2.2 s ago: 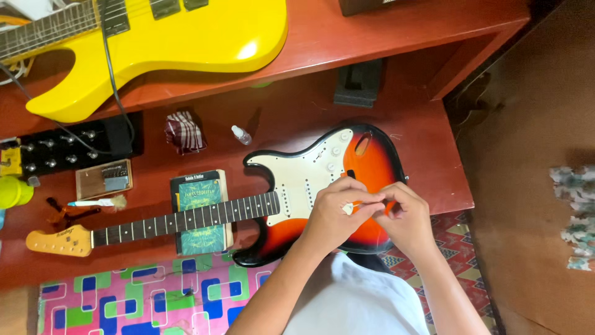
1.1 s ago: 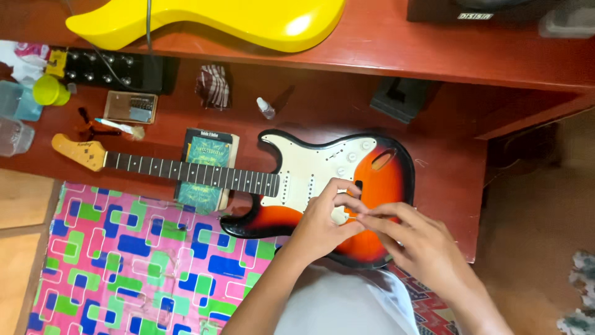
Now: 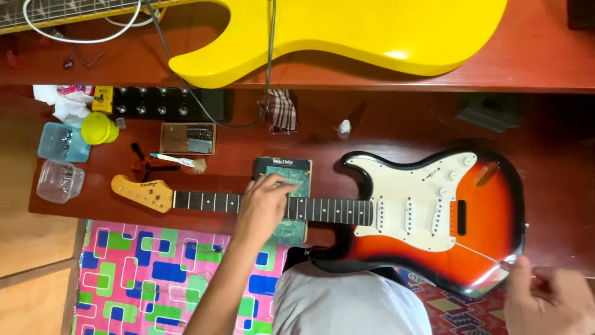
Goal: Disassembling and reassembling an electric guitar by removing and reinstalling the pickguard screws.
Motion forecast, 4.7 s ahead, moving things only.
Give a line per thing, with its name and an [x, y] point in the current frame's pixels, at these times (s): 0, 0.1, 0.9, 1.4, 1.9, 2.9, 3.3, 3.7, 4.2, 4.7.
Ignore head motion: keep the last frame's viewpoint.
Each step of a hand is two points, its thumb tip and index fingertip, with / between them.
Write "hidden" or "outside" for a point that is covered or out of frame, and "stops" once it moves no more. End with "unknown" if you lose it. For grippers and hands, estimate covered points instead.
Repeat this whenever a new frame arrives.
red-handled screwdriver: [497, 263] [503, 256] [441, 263] [411, 270] [327, 197] [364, 194] [374, 168] [407, 173] [405, 167] [408, 173]
small pickguard screw: hidden hidden hidden hidden hidden [337, 184] [354, 163] [351, 162] stops
left hand: [279, 195]/[296, 186] [270, 195]/[288, 186] [269, 190]/[277, 193] [275, 183]/[279, 188] [285, 178]/[290, 181] [329, 185]/[331, 180] [335, 213]/[343, 196] [329, 228]/[347, 199] [323, 219]/[343, 194] [319, 221]/[342, 198]
right hand: [524, 257]/[528, 279] [556, 261]/[552, 284] [507, 278]/[488, 294] [467, 269]/[456, 288] [306, 194]/[305, 187] [343, 187]/[339, 181] [358, 166]/[360, 165] [353, 167]/[355, 163] [361, 172]/[375, 148] [358, 173]/[375, 156]

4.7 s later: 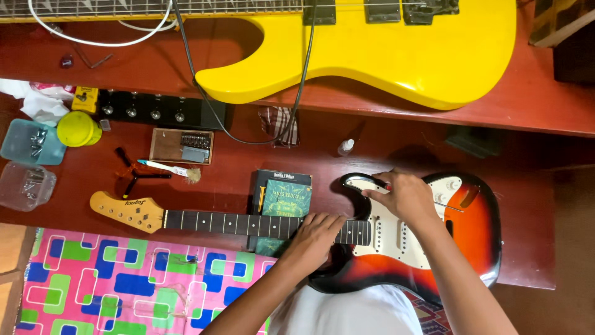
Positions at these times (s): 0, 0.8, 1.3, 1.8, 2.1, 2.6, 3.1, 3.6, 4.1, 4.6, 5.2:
red-handled screwdriver: [409, 195] [420, 215] [405, 209] [388, 190] [385, 186] [366, 188] [371, 182] [369, 182] [374, 184] [378, 189] [373, 185]
left hand: [321, 239]/[345, 216] [336, 252]/[344, 222] [346, 188]/[349, 184] [344, 187]/[348, 184] [344, 187]/[348, 185] [353, 186]/[358, 173] [379, 195]/[383, 173] [364, 187]/[370, 165] [371, 186]/[382, 173] [386, 192]/[386, 180] [301, 190]/[310, 176]
right hand: [363, 193]/[377, 177] [373, 205]/[378, 181] [412, 200]/[402, 195] [402, 184]/[389, 194] [398, 178]/[387, 188] [365, 194]/[374, 193] [371, 186]/[377, 180] [384, 187]/[389, 185] [389, 187]/[392, 188] [392, 194]/[393, 187] [366, 184]/[384, 186]

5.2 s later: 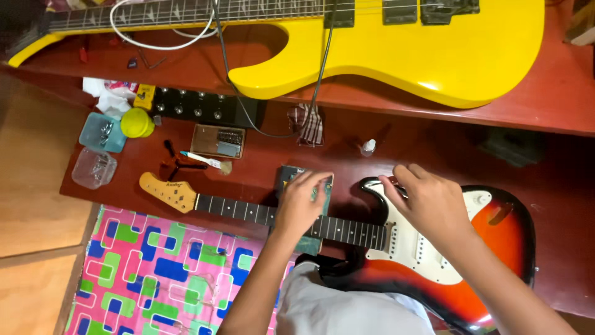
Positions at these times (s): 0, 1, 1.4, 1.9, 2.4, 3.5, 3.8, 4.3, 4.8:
red-handled screwdriver: [390, 183] [425, 300] [431, 305] [473, 316] [456, 288] [403, 277] [405, 276] [396, 272] [392, 270]
left hand: [321, 186]/[331, 173] [294, 199]/[294, 199] [366, 260]/[366, 259] [367, 259]/[368, 259] [371, 263]/[374, 261] [362, 260]/[364, 256] [362, 260]/[365, 256] [361, 258]/[365, 255] [399, 281]/[402, 268]
right hand: [383, 182]/[402, 185] [471, 274]/[466, 293] [463, 265]/[467, 294] [483, 271]/[496, 302] [461, 266]/[450, 248] [404, 277]/[413, 275] [407, 276]/[416, 275] [383, 271]/[399, 272] [381, 265]/[386, 272]

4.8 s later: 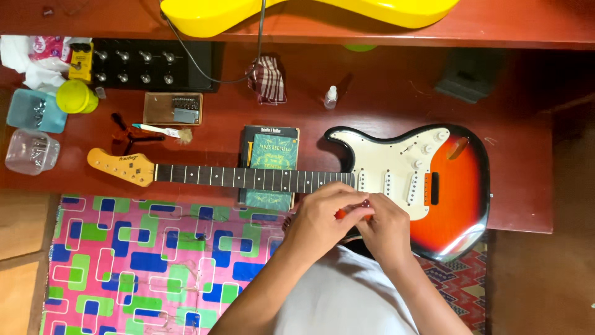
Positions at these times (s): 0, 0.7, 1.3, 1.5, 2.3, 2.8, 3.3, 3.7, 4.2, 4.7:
red-handled screwdriver: [363, 204] [360, 201] [359, 194] [353, 202] [351, 191] [366, 203] [370, 212] [409, 206] [520, 201] [550, 166]
left hand: [369, 208]/[370, 196] [354, 209]/[357, 192] [367, 209]/[358, 192] [363, 206]/[367, 196] [361, 200]/[361, 192] [289, 161]/[300, 151] [266, 148]/[268, 140] [261, 148]/[266, 143] [433, 135]/[434, 118] [459, 127]/[471, 110]
right hand: [353, 203]/[358, 210] [373, 206]/[374, 206] [361, 203]/[366, 194] [369, 213]/[368, 204] [373, 197]/[375, 195] [370, 215]/[377, 205] [372, 212]/[381, 234] [451, 211]/[436, 220] [563, 202]/[554, 212] [570, 161]/[567, 170]

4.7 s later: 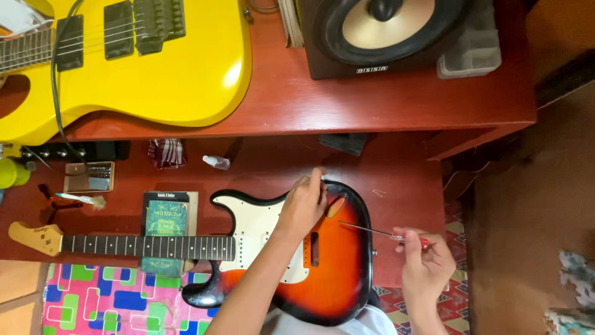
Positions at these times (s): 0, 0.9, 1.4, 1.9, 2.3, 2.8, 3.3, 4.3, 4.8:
red-handled screwdriver: [392, 236] [371, 196] [369, 200] [349, 202] [348, 200] [345, 199] [345, 201] [346, 191] [347, 191]
left hand: [321, 193]/[326, 177] [321, 192]/[323, 184] [320, 196]/[320, 184] [322, 198]/[312, 177] [323, 197]/[314, 179] [322, 197]/[314, 180] [321, 196]/[315, 181] [323, 196]/[321, 181] [324, 197]/[322, 183]
right hand: [410, 231]/[407, 242] [387, 193]/[387, 201] [377, 194]/[381, 210] [351, 195]/[358, 211] [352, 192]/[359, 209] [351, 191]/[359, 209] [350, 193]/[358, 210] [350, 177]/[360, 198] [353, 176]/[363, 199]

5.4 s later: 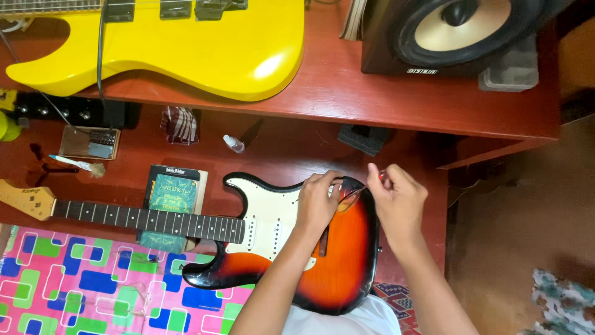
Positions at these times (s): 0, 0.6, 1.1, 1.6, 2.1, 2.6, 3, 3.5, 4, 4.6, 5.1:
red-handled screwdriver: [368, 185] [372, 189] [374, 194] [367, 192] [360, 187] [358, 181] [354, 178] [349, 181] [354, 175] [353, 172] [359, 187]
left hand: [337, 188]/[342, 179] [334, 190]/[335, 175] [333, 190]/[336, 176] [333, 191]/[336, 178] [333, 189]/[335, 177] [368, 183]/[369, 175] [362, 186]/[358, 174] [344, 198]/[352, 176] [354, 183]/[359, 174] [358, 179]/[360, 175] [363, 190]/[368, 196]
right hand: [372, 169]/[383, 190] [367, 180]/[389, 183] [375, 191]/[375, 187] [369, 187]/[367, 187] [355, 185]/[364, 183] [354, 181]/[350, 180] [354, 185]/[358, 176] [359, 187]/[358, 177] [361, 184]/[363, 181] [362, 179]/[362, 177] [369, 194]/[371, 191]

